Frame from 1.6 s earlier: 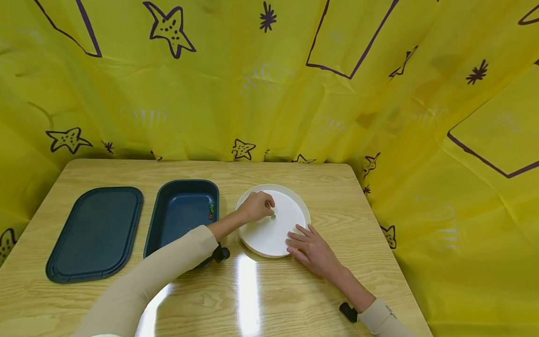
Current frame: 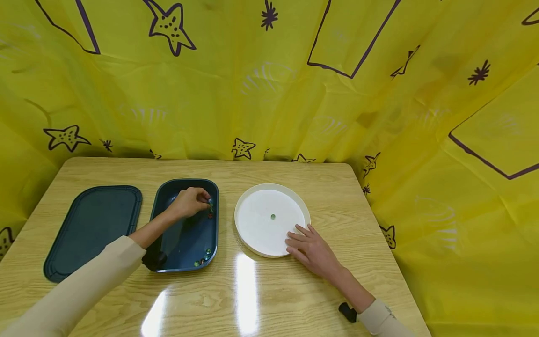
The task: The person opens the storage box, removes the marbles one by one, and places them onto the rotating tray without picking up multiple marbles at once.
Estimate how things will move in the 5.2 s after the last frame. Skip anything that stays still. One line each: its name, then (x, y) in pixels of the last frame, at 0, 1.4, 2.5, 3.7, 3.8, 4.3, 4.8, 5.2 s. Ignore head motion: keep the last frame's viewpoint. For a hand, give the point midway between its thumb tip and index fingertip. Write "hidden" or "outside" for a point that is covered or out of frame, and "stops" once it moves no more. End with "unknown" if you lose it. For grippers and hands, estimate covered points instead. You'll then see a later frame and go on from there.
green glass marble: (211, 205) (210, 204) (205, 196) (253, 195) (256, 196) (265, 200) (270, 204) (272, 208)
left hand: (213, 203) (213, 203) (209, 196) (257, 197) (260, 197) (268, 202) (273, 206) (276, 208)

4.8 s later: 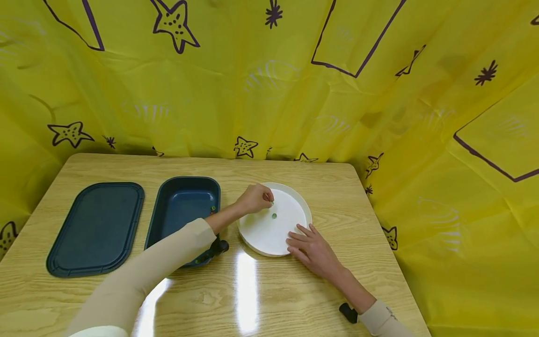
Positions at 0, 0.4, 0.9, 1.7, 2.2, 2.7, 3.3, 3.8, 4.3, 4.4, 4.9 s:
left hand: (275, 205) (278, 207) (277, 209) (276, 209) (276, 208) (278, 201) (259, 189) (228, 189) (215, 196) (215, 197) (215, 201)

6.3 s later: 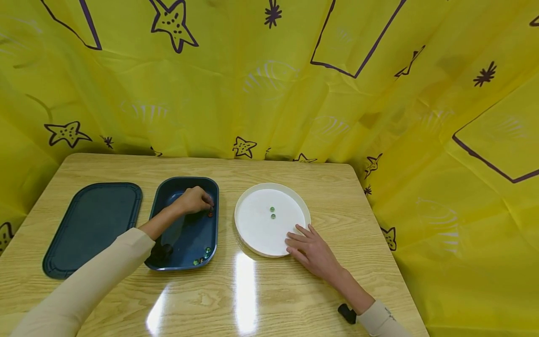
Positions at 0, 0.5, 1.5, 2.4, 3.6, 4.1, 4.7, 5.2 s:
yellow-green glass marble: (211, 207) (210, 202) (234, 188) (259, 200) (268, 212) stops
left hand: (214, 207) (214, 201) (237, 188) (263, 201) (272, 212) stops

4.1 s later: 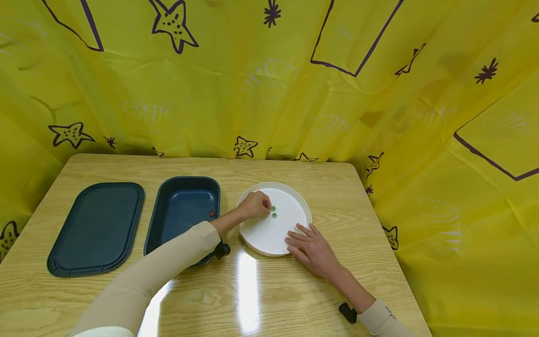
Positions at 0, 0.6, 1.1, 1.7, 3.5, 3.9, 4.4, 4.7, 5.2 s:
left hand: (272, 212) (272, 213) (272, 213) (270, 201) (218, 203) (215, 208) stops

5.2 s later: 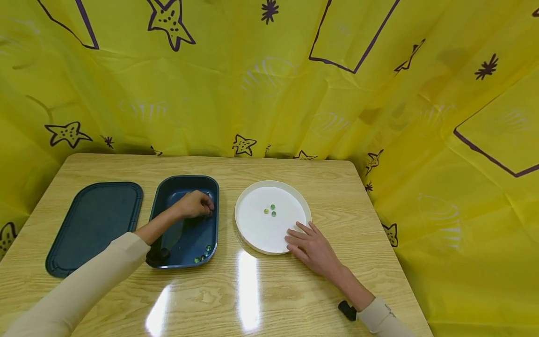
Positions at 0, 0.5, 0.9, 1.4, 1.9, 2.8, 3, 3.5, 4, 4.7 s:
red glass marble: (211, 211) (210, 202) (217, 190) (236, 188) (254, 191) (268, 198) (268, 200) (268, 203) stops
left hand: (213, 212) (215, 202) (221, 190) (240, 189) (258, 191) (270, 200) (271, 201) stops

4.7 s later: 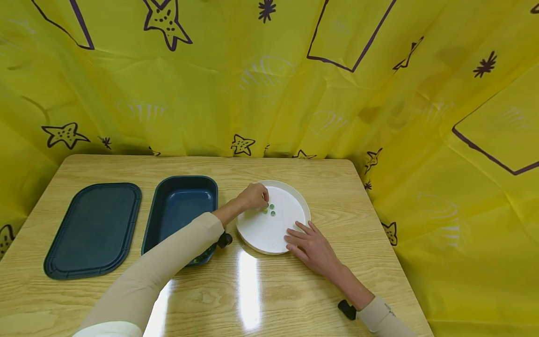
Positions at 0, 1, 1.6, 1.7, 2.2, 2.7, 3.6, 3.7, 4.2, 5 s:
left hand: (270, 205) (265, 193) (240, 196) (235, 197) (216, 212) (212, 230) (211, 244) stops

